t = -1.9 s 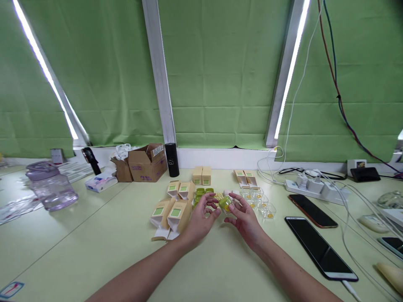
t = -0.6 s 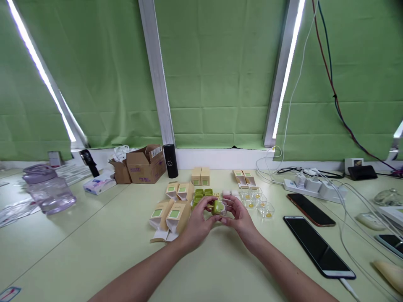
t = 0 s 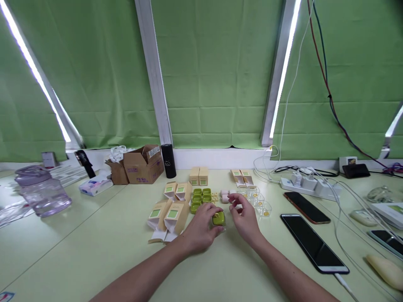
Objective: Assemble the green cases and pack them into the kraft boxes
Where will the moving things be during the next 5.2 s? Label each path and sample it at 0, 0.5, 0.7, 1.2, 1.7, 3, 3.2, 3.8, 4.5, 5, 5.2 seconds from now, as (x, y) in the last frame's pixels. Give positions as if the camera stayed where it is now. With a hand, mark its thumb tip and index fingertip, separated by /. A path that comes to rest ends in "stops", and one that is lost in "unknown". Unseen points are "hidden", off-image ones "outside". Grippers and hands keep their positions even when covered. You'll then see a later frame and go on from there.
green-lidded clear case: (219, 219) (219, 222) (216, 221) (213, 225) stops
small kraft box with green label: (237, 176) (237, 176) (236, 173) (229, 171) (201, 183) (206, 204) (203, 192) (205, 195) (211, 197) stops
left hand: (223, 230)/(225, 214) (223, 234)/(226, 216) (221, 221)/(223, 208) (211, 206)/(214, 204) (202, 190)/(208, 191) (210, 211)/(208, 197) (210, 205)/(203, 188) (205, 195)/(199, 189) (212, 207)/(214, 196) stops
right hand: (231, 207)/(228, 199) (238, 187)/(234, 184) (236, 182)/(236, 186) (231, 178)/(229, 179) (219, 211)/(204, 198) (233, 212)/(228, 196) (232, 212)/(229, 194) (228, 211)/(219, 198) (228, 208)/(222, 195) (224, 211)/(221, 196) (224, 209)/(222, 196)

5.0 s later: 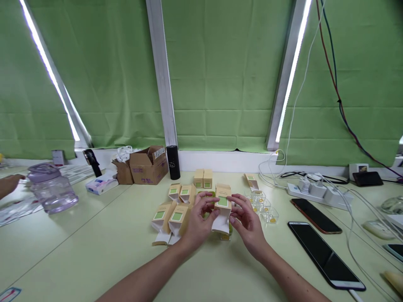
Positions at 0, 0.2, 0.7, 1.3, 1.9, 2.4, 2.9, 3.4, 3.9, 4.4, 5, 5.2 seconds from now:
left hand: (220, 209)/(219, 202) (220, 210)/(220, 202) (222, 211)/(221, 203) (229, 226)/(224, 196) (220, 212)/(218, 200) (220, 210)/(217, 200) (219, 209)/(217, 201) (223, 213)/(219, 201) (223, 211)/(218, 202) stops

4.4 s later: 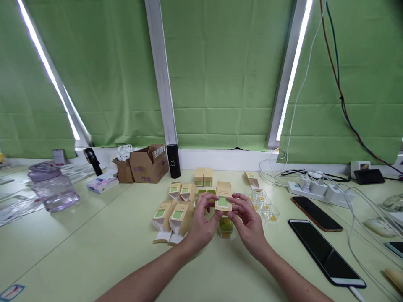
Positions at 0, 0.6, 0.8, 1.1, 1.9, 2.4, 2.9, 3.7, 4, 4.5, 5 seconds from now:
green-lidded clear case: (226, 227) (226, 227) (226, 227) (226, 227) (226, 227) (226, 226) (232, 221) (241, 200) (242, 198) (233, 204) (232, 205)
small kraft box with green label: (224, 197) (223, 197) (223, 197) (222, 194) (210, 191) (211, 198) (216, 211) (220, 216) (221, 218) (225, 224) (226, 225)
left hand: (223, 209)/(218, 200) (221, 208)/(217, 202) (221, 208)/(217, 202) (220, 210)/(217, 198) (216, 202)/(206, 188) (212, 202)/(202, 190) (213, 216)/(212, 199) (214, 208)/(215, 207) (216, 212)/(216, 199) (220, 210)/(221, 201) (216, 214)/(220, 200)
right hand: (230, 211)/(227, 200) (229, 211)/(227, 201) (229, 212)/(227, 201) (228, 212)/(226, 198) (228, 223)/(221, 203) (231, 231)/(226, 222) (239, 227)/(233, 219) (242, 203)/(244, 196) (245, 202)/(247, 193) (238, 210)/(237, 197) (236, 211)/(233, 199)

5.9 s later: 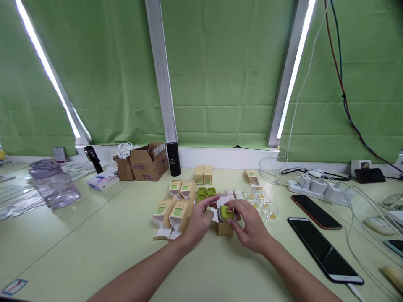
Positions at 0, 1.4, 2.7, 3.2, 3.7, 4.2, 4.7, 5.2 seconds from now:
left hand: (213, 215)/(219, 197) (214, 213)/(219, 198) (227, 212)/(221, 199) (228, 214)/(220, 198) (228, 214)/(220, 198) (227, 214)/(220, 198) (226, 213)/(221, 200) (225, 213)/(224, 211)
right hand: (231, 218)/(228, 214) (237, 203)/(230, 204) (238, 206)/(236, 199) (234, 209)/(233, 200) (229, 209)/(231, 200) (228, 212)/(230, 201) (228, 211)/(229, 202) (232, 211)/(230, 202)

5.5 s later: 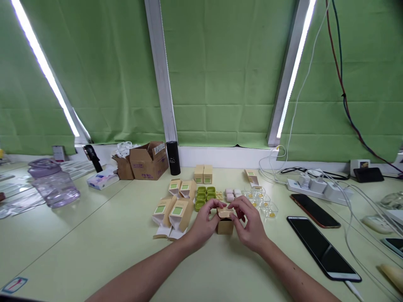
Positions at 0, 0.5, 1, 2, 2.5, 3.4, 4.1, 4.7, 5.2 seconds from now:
small kraft box with green label: (225, 221) (225, 221) (225, 221) (225, 220) (223, 220) (226, 217) (227, 216) (226, 182) (222, 175)
left hand: (225, 212)/(224, 210) (220, 207)/(223, 207) (224, 210)/(224, 206) (222, 217)/(225, 206) (219, 210)/(221, 202) (209, 200)/(211, 201) (227, 216)/(233, 203) (225, 190)/(233, 177) (221, 178)/(224, 174)
right hand: (231, 214)/(229, 212) (230, 218)/(229, 217) (232, 219)/(230, 220) (233, 222)/(232, 228) (240, 210)/(235, 204) (243, 204)/(238, 198) (216, 262)/(218, 260) (220, 251)/(215, 245) (222, 245)/(215, 238)

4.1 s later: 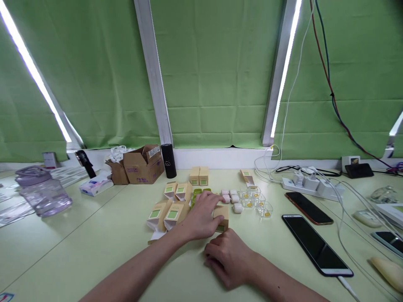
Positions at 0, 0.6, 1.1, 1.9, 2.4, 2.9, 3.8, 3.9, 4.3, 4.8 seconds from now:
small kraft box with green label: (222, 218) (221, 184) (217, 176) (213, 173) stops
left hand: (221, 218)/(227, 204) (219, 191)/(227, 178) (217, 180)/(220, 175) (224, 186)/(221, 178) (225, 180)/(220, 175) unknown
right hand: (211, 266)/(214, 264) (216, 254)/(211, 248) (218, 248)/(210, 241) (216, 249)/(210, 241) (216, 250)/(210, 242) (216, 249)/(209, 242) (216, 248)/(209, 243) (216, 246)/(209, 242) (217, 237)/(212, 235) (223, 222)/(218, 218)

